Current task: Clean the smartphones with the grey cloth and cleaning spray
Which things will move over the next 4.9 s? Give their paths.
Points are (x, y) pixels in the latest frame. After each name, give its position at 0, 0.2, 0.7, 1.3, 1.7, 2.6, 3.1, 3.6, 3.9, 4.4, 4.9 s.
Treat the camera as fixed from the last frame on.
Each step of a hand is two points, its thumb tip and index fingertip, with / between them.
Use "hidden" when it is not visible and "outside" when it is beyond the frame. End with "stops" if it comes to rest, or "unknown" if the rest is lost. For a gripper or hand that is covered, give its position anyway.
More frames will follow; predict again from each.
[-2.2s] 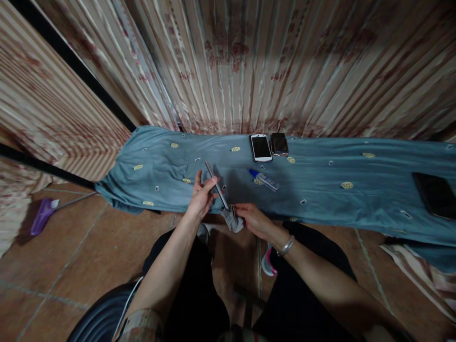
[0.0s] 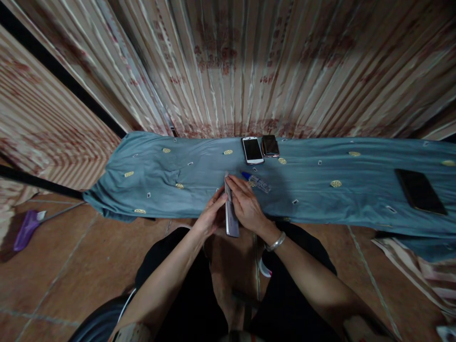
silver-backed smartphone: (231, 206) (231, 207) (232, 207) (227, 204) (223, 204) (221, 203) (228, 207) (229, 210) (230, 213) (231, 211) (227, 204)
grey cleaning cloth: (229, 189) (232, 191) (234, 190) (232, 190) (227, 191) (222, 202) (228, 188) (231, 191) (236, 190) (238, 190) (236, 197)
left hand: (229, 194)/(230, 186) (230, 195)/(230, 187) (230, 197)/(230, 186) (222, 191)/(228, 185) (218, 192)/(226, 186) (215, 191)/(224, 190) (230, 196)/(225, 185) (233, 202)/(223, 184) (235, 205)/(224, 185) (234, 204)/(223, 184) (229, 196)/(222, 182)
right hand: (233, 194)/(223, 178) (235, 193)/(225, 176) (238, 192)/(227, 174) (236, 192)/(226, 177) (233, 195)/(223, 180) (227, 207)/(215, 191) (233, 194)/(222, 179) (236, 193)/(224, 181) (241, 190)/(229, 179) (239, 189)/(229, 182) (230, 193)/(225, 194)

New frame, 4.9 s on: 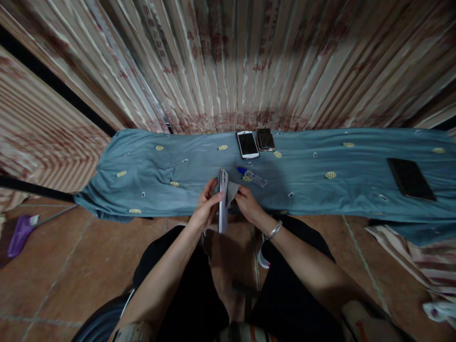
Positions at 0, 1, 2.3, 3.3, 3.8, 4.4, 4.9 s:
silver-backed smartphone: (223, 200) (212, 197) (210, 189) (219, 199) (221, 201) (226, 204) (225, 204)
grey cleaning cloth: (232, 193) (227, 207) (221, 206) (221, 197) (223, 197) (226, 188) (224, 189)
left hand: (225, 193)/(218, 179) (210, 188)/(212, 180) (216, 189)/(206, 180) (213, 187)/(216, 187) (217, 187)/(220, 184) (225, 193)/(224, 185) (225, 193)/(224, 184)
right hand: (226, 189)/(221, 190) (222, 208)/(217, 209) (224, 203)/(212, 199) (225, 200)/(210, 184) (228, 200)/(213, 182) (230, 191)/(220, 175) (229, 191)/(217, 177)

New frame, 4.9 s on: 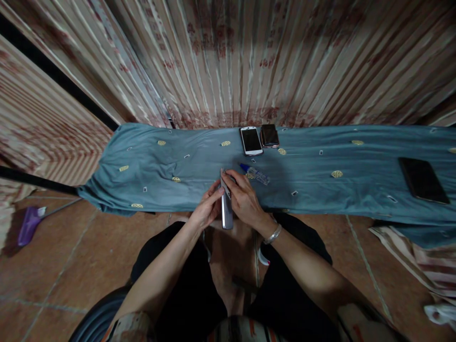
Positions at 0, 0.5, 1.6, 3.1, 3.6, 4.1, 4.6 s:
silver-backed smartphone: (226, 200) (227, 203) (224, 203) (207, 193) (207, 191) stops
grey cleaning cloth: (226, 186) (225, 186) (234, 180) (225, 205) (226, 210) stops
left hand: (226, 189)/(225, 181) (228, 194)/(225, 181) (223, 196)/(220, 181) (203, 184)/(207, 173) (206, 184)/(201, 174) (207, 183)/(199, 173) (208, 183)/(197, 172)
right hand: (230, 187)/(218, 174) (228, 186)/(218, 176) (228, 177)/(223, 176) (220, 205)/(217, 209) (224, 207)/(222, 215) (229, 212)/(225, 217) (226, 209)/(223, 212)

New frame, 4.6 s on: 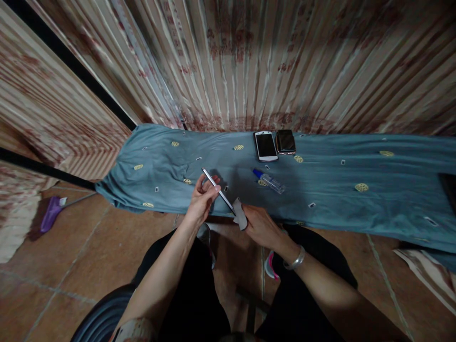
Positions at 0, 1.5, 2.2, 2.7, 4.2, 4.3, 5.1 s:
silver-backed smartphone: (219, 192) (228, 196) (229, 198) (231, 197) (227, 189) (226, 188) (220, 185)
grey cleaning cloth: (239, 215) (243, 195) (238, 191) (234, 185) (217, 202) (215, 203) (224, 199)
left hand: (220, 187)/(209, 175) (215, 180)/(229, 183) (218, 183)/(235, 184) (222, 184)/(238, 182) (217, 182)/(231, 183) (215, 182)/(229, 182) (208, 174)/(228, 172)
right hand: (237, 216)/(233, 219) (237, 188)/(232, 194) (243, 188)/(236, 176) (243, 191)/(232, 179) (226, 211)/(211, 195) (225, 213)/(210, 198) (234, 207)/(222, 193)

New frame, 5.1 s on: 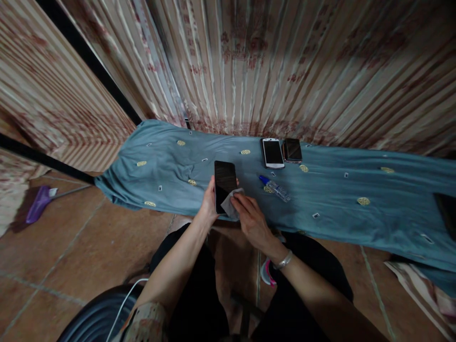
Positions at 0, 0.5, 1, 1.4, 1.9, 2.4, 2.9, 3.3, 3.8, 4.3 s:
silver-backed smartphone: (226, 188) (233, 194) (238, 200) (239, 202) (240, 204) (235, 197) (231, 191) (228, 188) (230, 188) (235, 191)
grey cleaning cloth: (231, 203) (239, 191) (244, 183) (242, 182) (240, 181) (230, 192) (226, 200) (227, 200) (236, 194) (240, 189)
left hand: (215, 176)/(235, 176) (224, 181)/(243, 180) (232, 186)/(247, 184) (234, 189)/(247, 186) (236, 189)/(248, 187) unknown
right hand: (241, 212)/(229, 197) (249, 197)/(239, 182) (252, 191)/(245, 175) (250, 188)/(243, 173) (249, 187)/(240, 172) (237, 203)/(226, 188) (229, 218)/(217, 204) (236, 214)/(224, 200) (242, 205)/(231, 192) (247, 196)/(239, 182)

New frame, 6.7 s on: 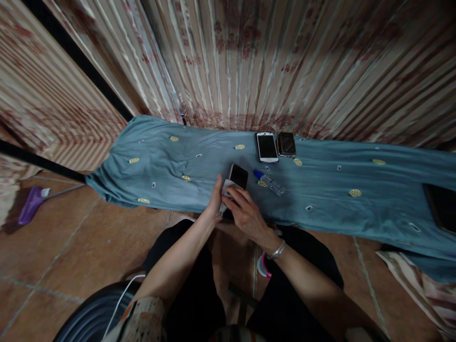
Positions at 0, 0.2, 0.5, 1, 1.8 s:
silver-backed smartphone: (234, 191) (232, 188) (228, 185) (225, 183) (247, 171)
grey cleaning cloth: (227, 194) (223, 199) (221, 205) (234, 197) (260, 202)
left hand: (222, 178)/(238, 179) (220, 177)/(236, 179) (216, 170)/(238, 176) (215, 170)/(233, 171) (233, 159)/(253, 158)
right hand: (230, 206)/(219, 198) (229, 210)/(216, 202) (228, 216)/(213, 208) (242, 206)/(229, 195) (261, 188)/(258, 188)

